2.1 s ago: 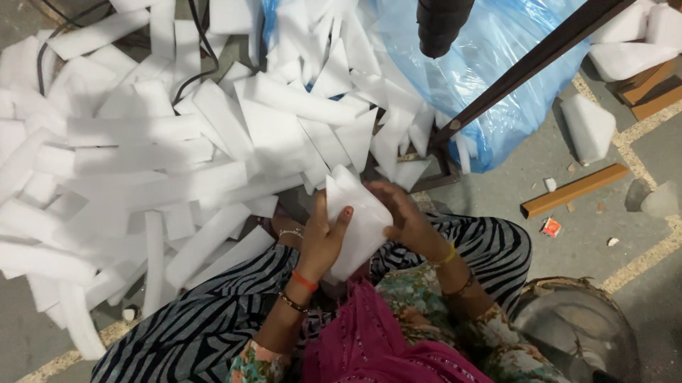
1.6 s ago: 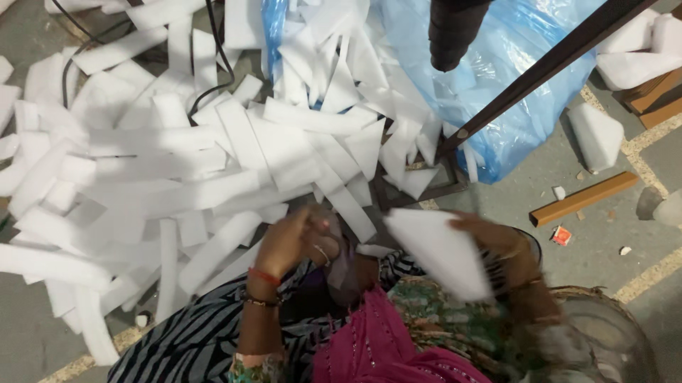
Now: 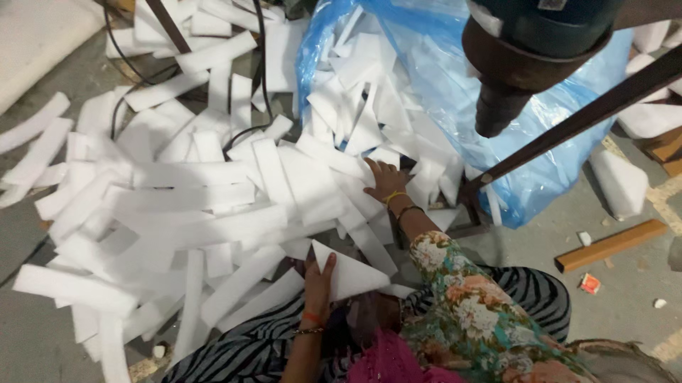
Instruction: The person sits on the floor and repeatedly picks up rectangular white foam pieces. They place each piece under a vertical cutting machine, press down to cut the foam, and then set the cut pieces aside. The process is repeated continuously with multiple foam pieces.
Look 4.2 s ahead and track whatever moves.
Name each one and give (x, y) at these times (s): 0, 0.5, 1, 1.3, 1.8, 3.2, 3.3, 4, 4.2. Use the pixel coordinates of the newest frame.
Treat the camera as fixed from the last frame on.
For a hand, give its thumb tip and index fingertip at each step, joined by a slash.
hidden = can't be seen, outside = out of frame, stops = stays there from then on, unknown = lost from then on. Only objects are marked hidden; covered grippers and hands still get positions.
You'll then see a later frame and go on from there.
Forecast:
white foam triangle: (347, 274) (369, 280) (388, 259) (415, 260) (412, 265) (419, 271) (421, 271) (446, 237) (454, 210)
white foam strip: (332, 157) (359, 263) (412, 303) (427, 308) (426, 311) (429, 305) (432, 306) (475, 254) (488, 219)
left hand: (335, 255)/(335, 254) (340, 257)/(330, 245) (363, 253)/(360, 234) (386, 265)/(369, 229) (395, 272)/(386, 238) (398, 276)/(390, 237) (392, 277)/(391, 236) (402, 242)/(423, 193) (402, 212)/(431, 161)
right hand: (366, 185)/(368, 157) (399, 292)/(388, 270) (402, 277)/(403, 243) (423, 273)/(421, 232) (418, 274)/(423, 237) (427, 286)/(428, 256) (428, 284)/(430, 254) (447, 251)/(451, 217) (457, 224)/(459, 190)

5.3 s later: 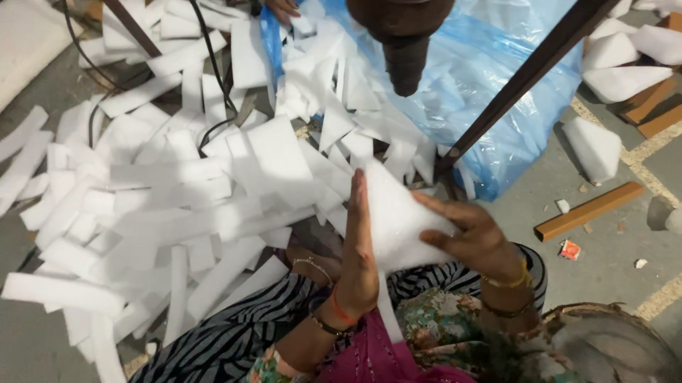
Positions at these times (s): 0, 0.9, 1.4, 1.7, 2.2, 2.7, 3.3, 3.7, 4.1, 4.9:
white foam triangle: (405, 221) (359, 240) (319, 216) (296, 217) (317, 219) (357, 225) hidden hidden hidden hidden
white foam strip: (379, 255) (337, 269) (323, 258) (317, 253) (334, 250) (349, 245) (357, 261) stops
white foam triangle: (399, 161) (399, 161) (401, 171) (371, 192) (340, 307) (393, 236) (375, 248) (371, 245) (371, 249) (367, 252)
left hand: (361, 248)/(361, 178) (349, 247)/(321, 208) (314, 245)/(331, 243) (297, 244)/(317, 235) (323, 247)/(335, 238) (372, 251)/(335, 219) (356, 242)/(340, 205) (370, 244)/(342, 207) (366, 247)/(343, 208) (357, 244)/(340, 207)
right hand: (417, 234)/(410, 193) (367, 247)/(356, 211) (394, 177)/(417, 167) (378, 207)/(377, 202) (351, 290)/(344, 281) (399, 252)/(388, 234) (391, 258)/(391, 219) (390, 259)/(390, 220) (390, 271)/(386, 228) (390, 271)/(386, 232)

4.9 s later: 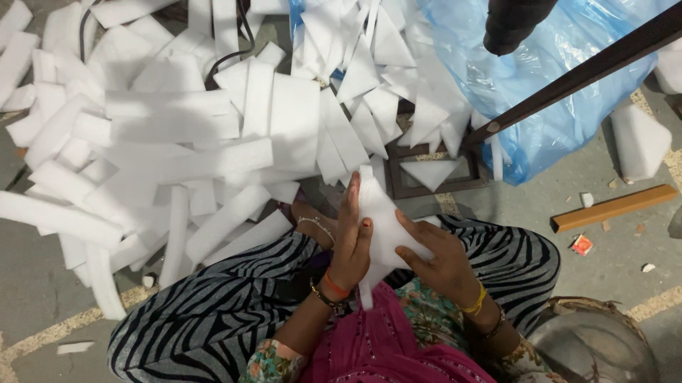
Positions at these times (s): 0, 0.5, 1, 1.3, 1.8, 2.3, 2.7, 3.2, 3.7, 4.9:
white foam triangle: hidden hidden hidden hidden hidden hidden hidden hidden (351, 145) (360, 176)
white foam strip: (365, 236) (364, 237) (374, 225) (389, 182) (428, 91) (395, 180) (359, 186) (372, 147) (341, 105) (394, 166)
white foam triangle: (388, 230) (387, 229) (400, 220) (417, 179) (467, 66) (421, 157) (380, 182) (388, 177) (315, 122) (378, 147)
left hand: (368, 220)/(354, 179) (354, 231)/(356, 175) (357, 204)/(384, 156) (362, 131)/(407, 97) outside (389, 158)/(386, 92) (356, 195)/(338, 142) (365, 202)/(347, 179) (336, 169)/(327, 165) (362, 181)/(335, 144)
right hand: (397, 251)/(399, 212) (396, 246)/(400, 206) (407, 226)/(416, 191) (422, 177)/(436, 140) (483, 40)/outside (433, 186)/(440, 140) (390, 207)/(386, 163) (390, 167)/(410, 135) (374, 210)/(373, 209) (394, 184)/(404, 152)

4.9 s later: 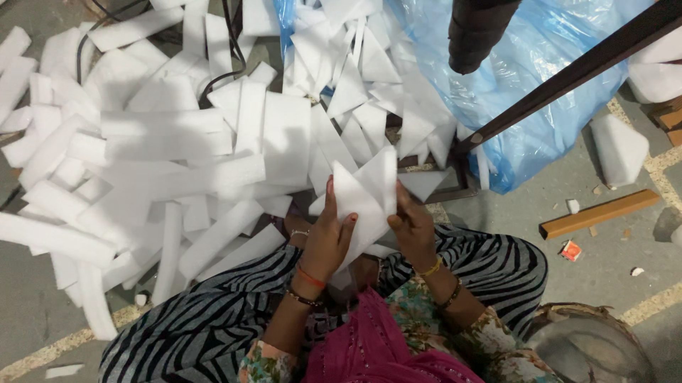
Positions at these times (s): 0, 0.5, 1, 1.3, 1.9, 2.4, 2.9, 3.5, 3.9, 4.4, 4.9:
white foam triangle: (354, 207) (354, 215) (362, 222) (364, 218) (365, 217) (365, 217) (369, 219) (372, 221) (381, 227) (387, 233) (397, 236)
white foam strip: (388, 197) (374, 201) (390, 209) (389, 204) (386, 205) (381, 206) (382, 208) (384, 210) (394, 216) (403, 224) (415, 226)
white foam triangle: (371, 179) (364, 192) (377, 190) (376, 188) hidden hidden hidden hidden hidden hidden hidden
left hand: (356, 214)/(328, 177) (358, 219)/(329, 179) (370, 229)/(345, 181) (373, 231)/(347, 181) (375, 228)/(351, 182) (374, 231)/(352, 182) (376, 233)/(357, 183) (378, 235)/(361, 185) (386, 239)/(371, 188) (394, 245)/(380, 195) (389, 222)/(384, 185)
right hand: (388, 215)/(397, 181) (386, 219)/(382, 188) (407, 221)/(397, 179) (408, 223)/(395, 177) (395, 224)/(392, 183) (385, 222)/(387, 187) (386, 221)/(389, 187) (388, 223)/(391, 187) (405, 223)/(396, 188) (423, 224)/(403, 192) (458, 232)/(413, 188)

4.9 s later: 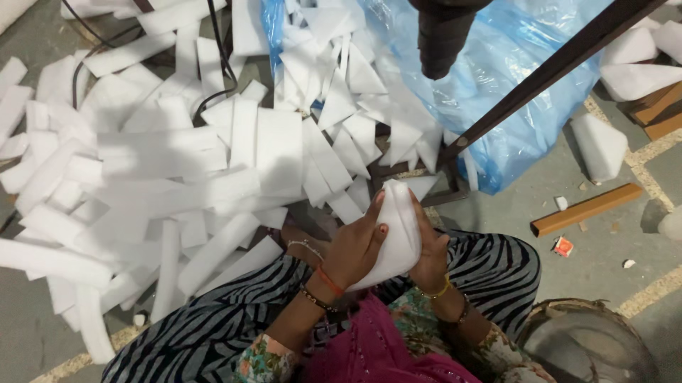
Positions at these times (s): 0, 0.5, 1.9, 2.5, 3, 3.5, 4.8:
white foam triangle: (392, 239) (397, 175) (376, 254) (371, 245) (365, 234) (373, 232) (381, 232)
white foam strip: (409, 229) (425, 159) (400, 244) (401, 225) (406, 205) (399, 208) (401, 221)
left hand: (384, 226)/(378, 190) (398, 158)/(399, 110) (380, 241)/(368, 202) (374, 238)/(356, 201) (374, 238)/(332, 205) (374, 233)/(362, 201) (374, 227)/(369, 195)
right hand: (451, 234)/(406, 191) (482, 183)/(430, 123) (418, 230)/(395, 206) (420, 223)/(404, 187) (409, 224)/(416, 190) (417, 226)/(405, 197) (425, 222)/(396, 204)

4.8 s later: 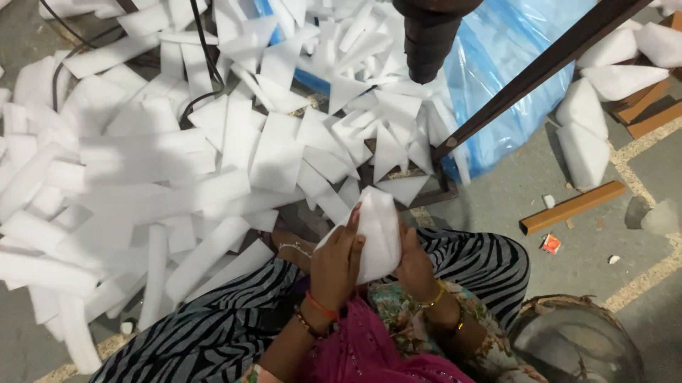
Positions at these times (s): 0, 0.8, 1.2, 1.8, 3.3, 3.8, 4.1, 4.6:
white foam triangle: (370, 240) (372, 102) (373, 162) (354, 235) (369, 231) (366, 242) (355, 225) (364, 234)
white foam strip: (389, 229) (400, 103) (396, 158) (371, 224) (386, 229) (395, 226) (375, 205) (379, 222)
left hand: (362, 236)/(357, 205) (378, 78)/(360, 50) (380, 172)/(365, 116) (371, 246)/(356, 212) (381, 256)/(352, 215) (345, 238)/(352, 229) (349, 227)/(333, 207) (362, 240)/(350, 209)
right hand: (413, 229)/(385, 211) (471, 87)/(402, 42) (421, 174)/(406, 124) (375, 244)/(374, 210) (370, 231)/(345, 234) (401, 203)/(389, 184) (391, 219)/(387, 198) (388, 221)/(381, 198)

